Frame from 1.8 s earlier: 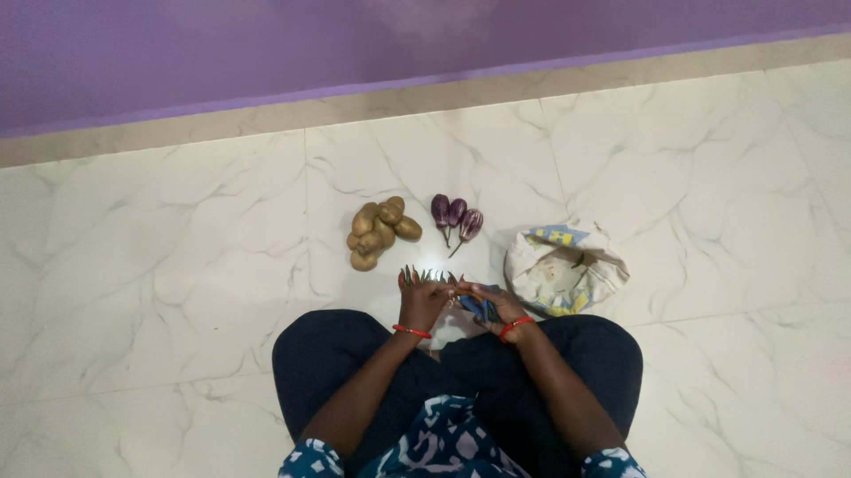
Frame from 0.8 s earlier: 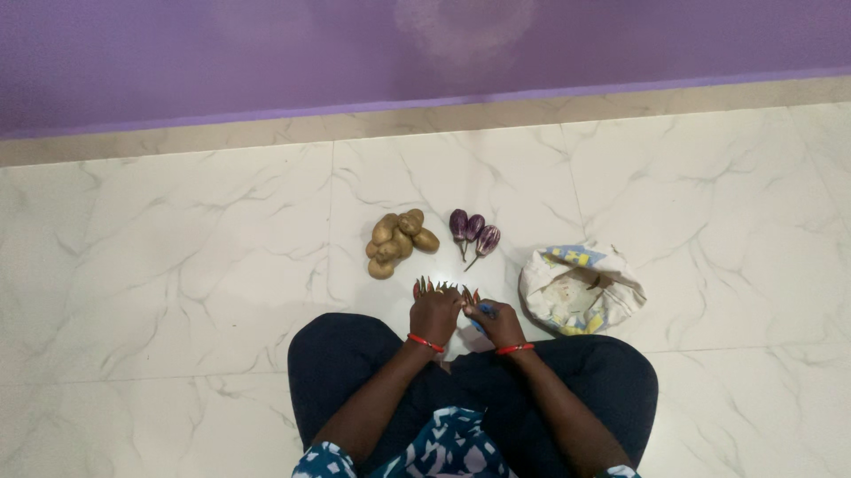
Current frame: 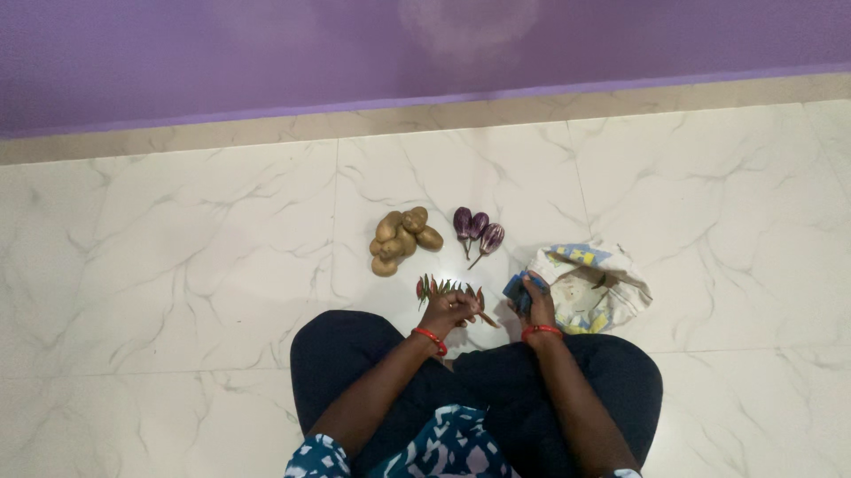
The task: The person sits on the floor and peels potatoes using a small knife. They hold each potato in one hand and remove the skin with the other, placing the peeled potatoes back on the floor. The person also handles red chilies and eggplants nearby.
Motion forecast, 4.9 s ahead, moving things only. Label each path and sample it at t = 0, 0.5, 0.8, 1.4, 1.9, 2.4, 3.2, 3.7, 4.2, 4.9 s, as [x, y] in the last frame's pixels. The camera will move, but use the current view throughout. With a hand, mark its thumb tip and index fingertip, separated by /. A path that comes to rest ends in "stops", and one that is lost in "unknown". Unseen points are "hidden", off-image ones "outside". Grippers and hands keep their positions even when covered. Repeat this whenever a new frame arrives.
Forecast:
blue cloth: [520, 289] [488, 310] [492, 311] [480, 320] [490, 296] [490, 307] [502, 305] [498, 311] [494, 307] [482, 317]
orange-red chili: [487, 319] [481, 313] [477, 310] [470, 303] hidden hidden [470, 315] [467, 309] [481, 315] hidden
left hand: [473, 308]/[473, 307] [474, 308]/[469, 306] [479, 310]/[474, 305] [458, 291]/[457, 291] [471, 304]/[473, 301] [479, 319]/[468, 283] [471, 302]/[468, 294] [461, 297]/[461, 292] [471, 305]/[475, 300] [467, 300]/[469, 301]
right hand: [523, 280]/[524, 274] [474, 319]/[470, 293] [476, 309]/[473, 302] [477, 299]/[474, 312] [482, 302]/[480, 294] [474, 306]/[471, 307] [501, 295]/[499, 294] [500, 301]/[494, 300] [496, 301]/[486, 298] [474, 309]/[474, 318]

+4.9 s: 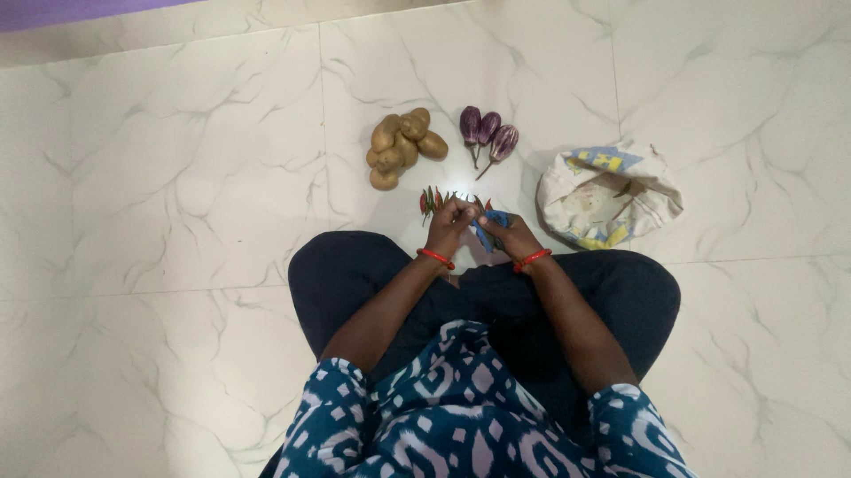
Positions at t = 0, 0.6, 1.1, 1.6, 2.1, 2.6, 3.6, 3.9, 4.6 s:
blue cloth: [489, 227] [518, 230] [512, 234] [529, 242] hidden hidden hidden hidden [539, 244]
orange-red chili: hidden hidden [516, 206] [536, 211] [529, 209] stops
green chili: [625, 190] [625, 190] [625, 190] [625, 190] [625, 190] [625, 190] hidden hidden [494, 212]
left hand: [473, 209]/[476, 211] [454, 200]/[454, 193] [501, 238]/[511, 226] [490, 215]/[495, 208] [491, 215]/[496, 209] [492, 220]/[498, 216] [486, 225]/[490, 219] [485, 227]/[488, 220] [488, 206]/[494, 203]
right hand: [480, 219]/[481, 228] [511, 206]/[506, 224] [505, 218]/[495, 221] [525, 217]/[541, 224] [524, 194]/[527, 220] [651, 233]/[660, 230] [599, 205]/[605, 193] [592, 223]/[597, 205] [524, 240]/[514, 216]

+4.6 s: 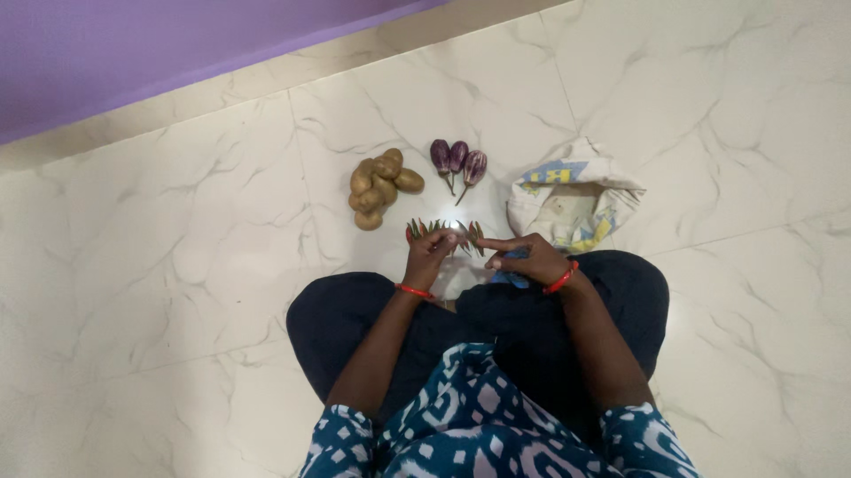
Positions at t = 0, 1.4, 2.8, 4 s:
blue cloth: [509, 266] [490, 225] [469, 248] [473, 230]
right hand: [493, 265]/[481, 242] [504, 208]/[488, 205] [461, 243]/[457, 238] [468, 232]/[460, 221]

